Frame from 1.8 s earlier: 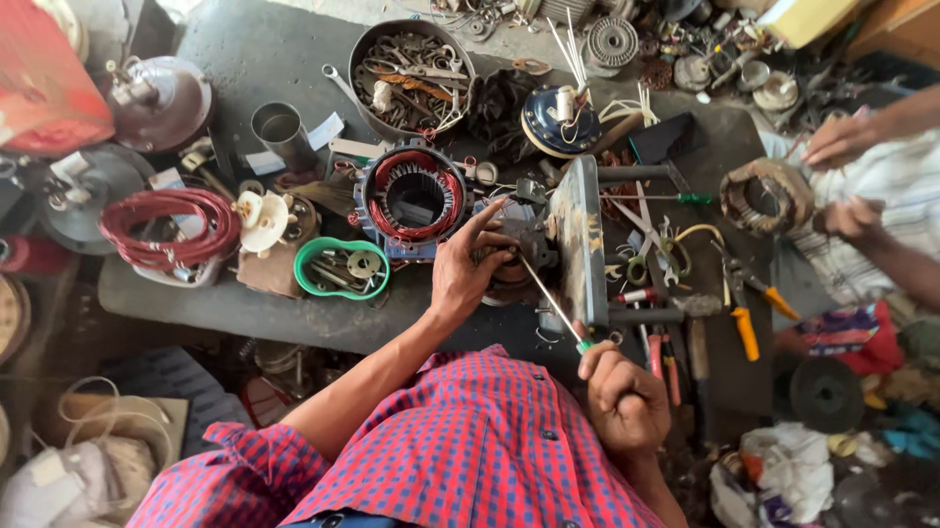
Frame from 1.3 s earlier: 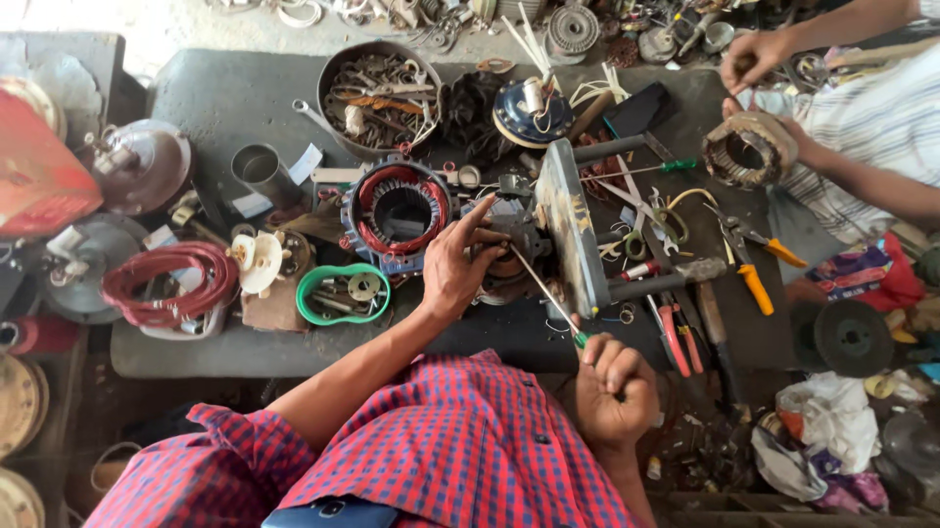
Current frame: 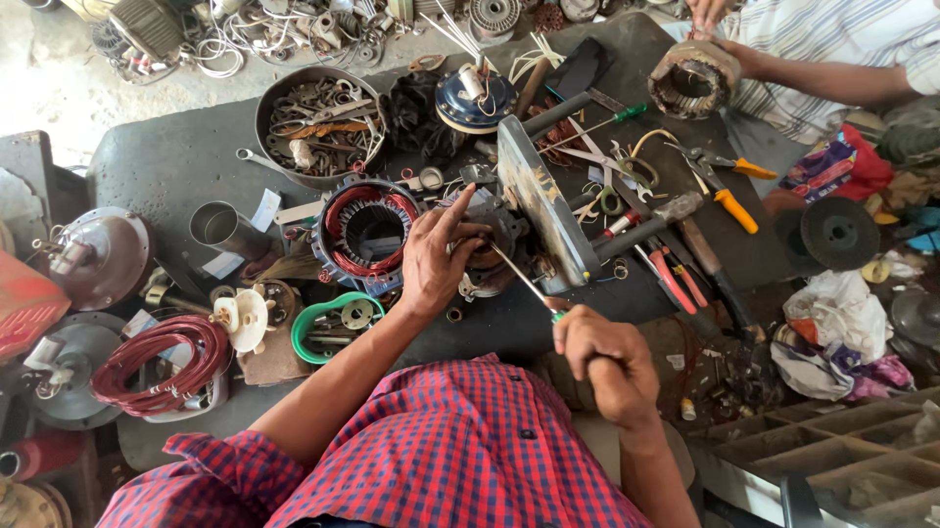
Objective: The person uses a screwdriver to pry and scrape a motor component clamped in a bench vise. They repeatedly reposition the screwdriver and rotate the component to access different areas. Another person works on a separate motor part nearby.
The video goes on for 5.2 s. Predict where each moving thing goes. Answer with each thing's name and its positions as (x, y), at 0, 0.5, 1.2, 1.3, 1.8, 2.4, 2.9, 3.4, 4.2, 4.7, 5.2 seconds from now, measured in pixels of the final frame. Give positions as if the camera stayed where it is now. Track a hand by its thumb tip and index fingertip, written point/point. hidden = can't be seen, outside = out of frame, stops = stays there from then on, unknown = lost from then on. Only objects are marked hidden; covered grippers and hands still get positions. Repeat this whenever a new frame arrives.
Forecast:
green-handled screwdriver: (545, 299) (546, 305) (533, 303) (548, 297) (538, 298) (514, 285) (531, 295) (551, 293) (521, 296) (548, 292) (561, 292)
left hand: (477, 242)/(472, 184) (474, 239)/(463, 183) (477, 245)/(470, 186) (478, 247)/(473, 190) (479, 244)/(466, 180) (478, 241)/(473, 181) (479, 247)/(470, 182) (479, 243)/(470, 182) (478, 241)/(446, 174) (473, 243)/(454, 178) (473, 244)/(464, 180)
right hand: (599, 369)/(595, 378) (592, 369)/(588, 377) (573, 384)/(576, 390) (603, 360)/(603, 365) (585, 370)/(581, 372) (534, 352)/(534, 358) (551, 375)/(550, 379) (597, 350)/(598, 362) (538, 375)/(538, 381) (595, 356)/(598, 364) (623, 346)/(621, 357)

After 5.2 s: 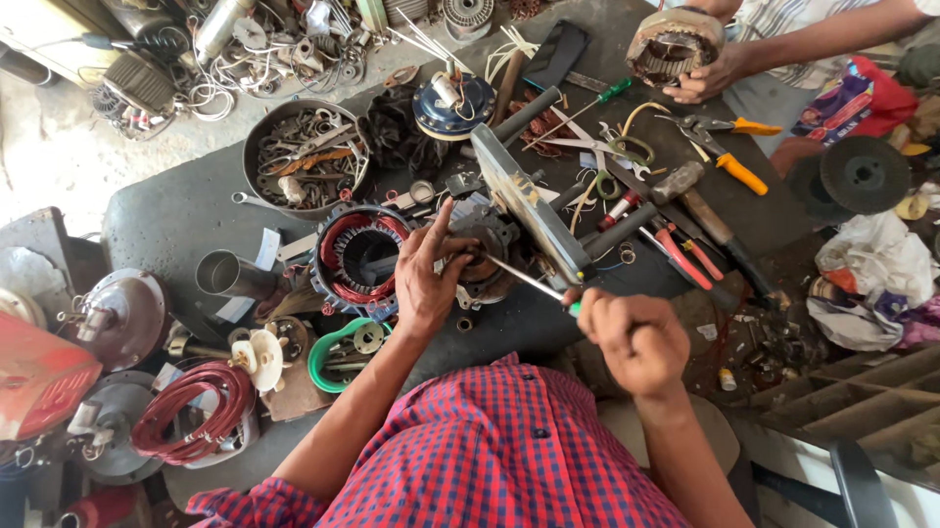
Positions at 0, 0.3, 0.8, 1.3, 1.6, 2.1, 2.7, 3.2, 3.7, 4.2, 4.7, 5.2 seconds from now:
green-handled screwdriver: (557, 295) (519, 308) (534, 302) (551, 287) (541, 288) (531, 300) (525, 293) (558, 283) (535, 282) (563, 298) (550, 272) (521, 253)
right hand: (628, 341)/(628, 352) (561, 379)/(562, 384) (587, 367)/(589, 375) (606, 356)/(607, 366) (589, 356)/(589, 368) (578, 369)/(581, 373) (560, 364)/(561, 368) (621, 308)/(627, 326) (582, 331)/(584, 342) (632, 329)/(637, 345) (646, 257)/(605, 283) (581, 227)/(566, 267)

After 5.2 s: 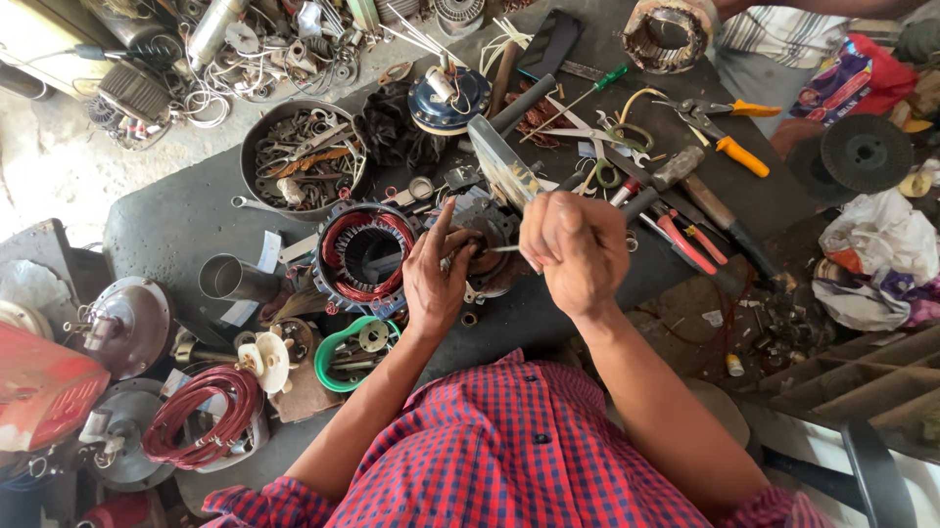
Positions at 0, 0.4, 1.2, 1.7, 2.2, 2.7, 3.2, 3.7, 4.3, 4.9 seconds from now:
green-handled screwdriver: (519, 248) (517, 282) (539, 262) (534, 258) (505, 236) (504, 242) (524, 287) (519, 251) (529, 279) (504, 256)
right hand: (578, 218)/(565, 260) (556, 311)/(566, 337) (546, 279)/(544, 256) (550, 281)/(552, 260) (522, 225)/(528, 220) (526, 234)/(525, 230) (545, 323)/(533, 289) (551, 263)/(541, 253) (559, 312)/(547, 286) (521, 271)/(539, 278)

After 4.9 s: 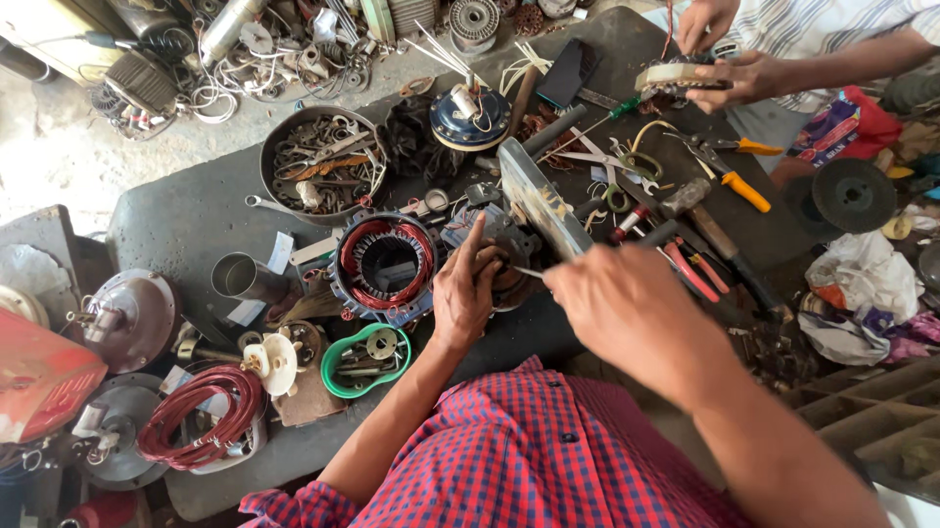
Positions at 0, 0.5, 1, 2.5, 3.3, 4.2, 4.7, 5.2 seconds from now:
green-handled screwdriver: (542, 276) (569, 246) (553, 300) (543, 245) (546, 254) (549, 265) (560, 304) (555, 280)
right hand: (558, 292)/(574, 299) (580, 249)/(575, 240) (578, 328)/(562, 295) (562, 237)/(551, 234) (573, 253)/(565, 248) (582, 267)/(573, 266) (606, 330)/(568, 294) (583, 290)/(584, 286)

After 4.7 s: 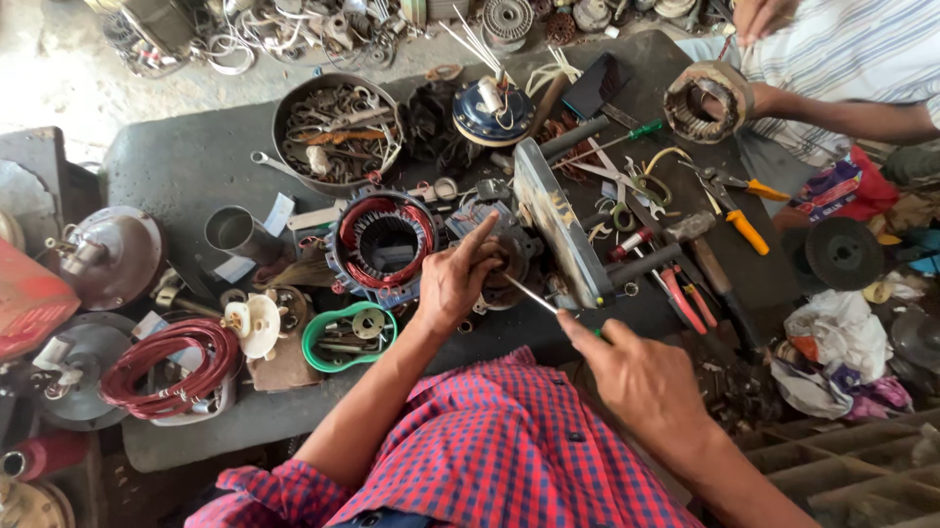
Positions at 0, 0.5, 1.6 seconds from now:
green-handled screwdriver: (557, 311) (556, 287) (565, 308)
right hand: (598, 344)/(566, 303) (583, 301)/(583, 297) (595, 341)/(580, 313)

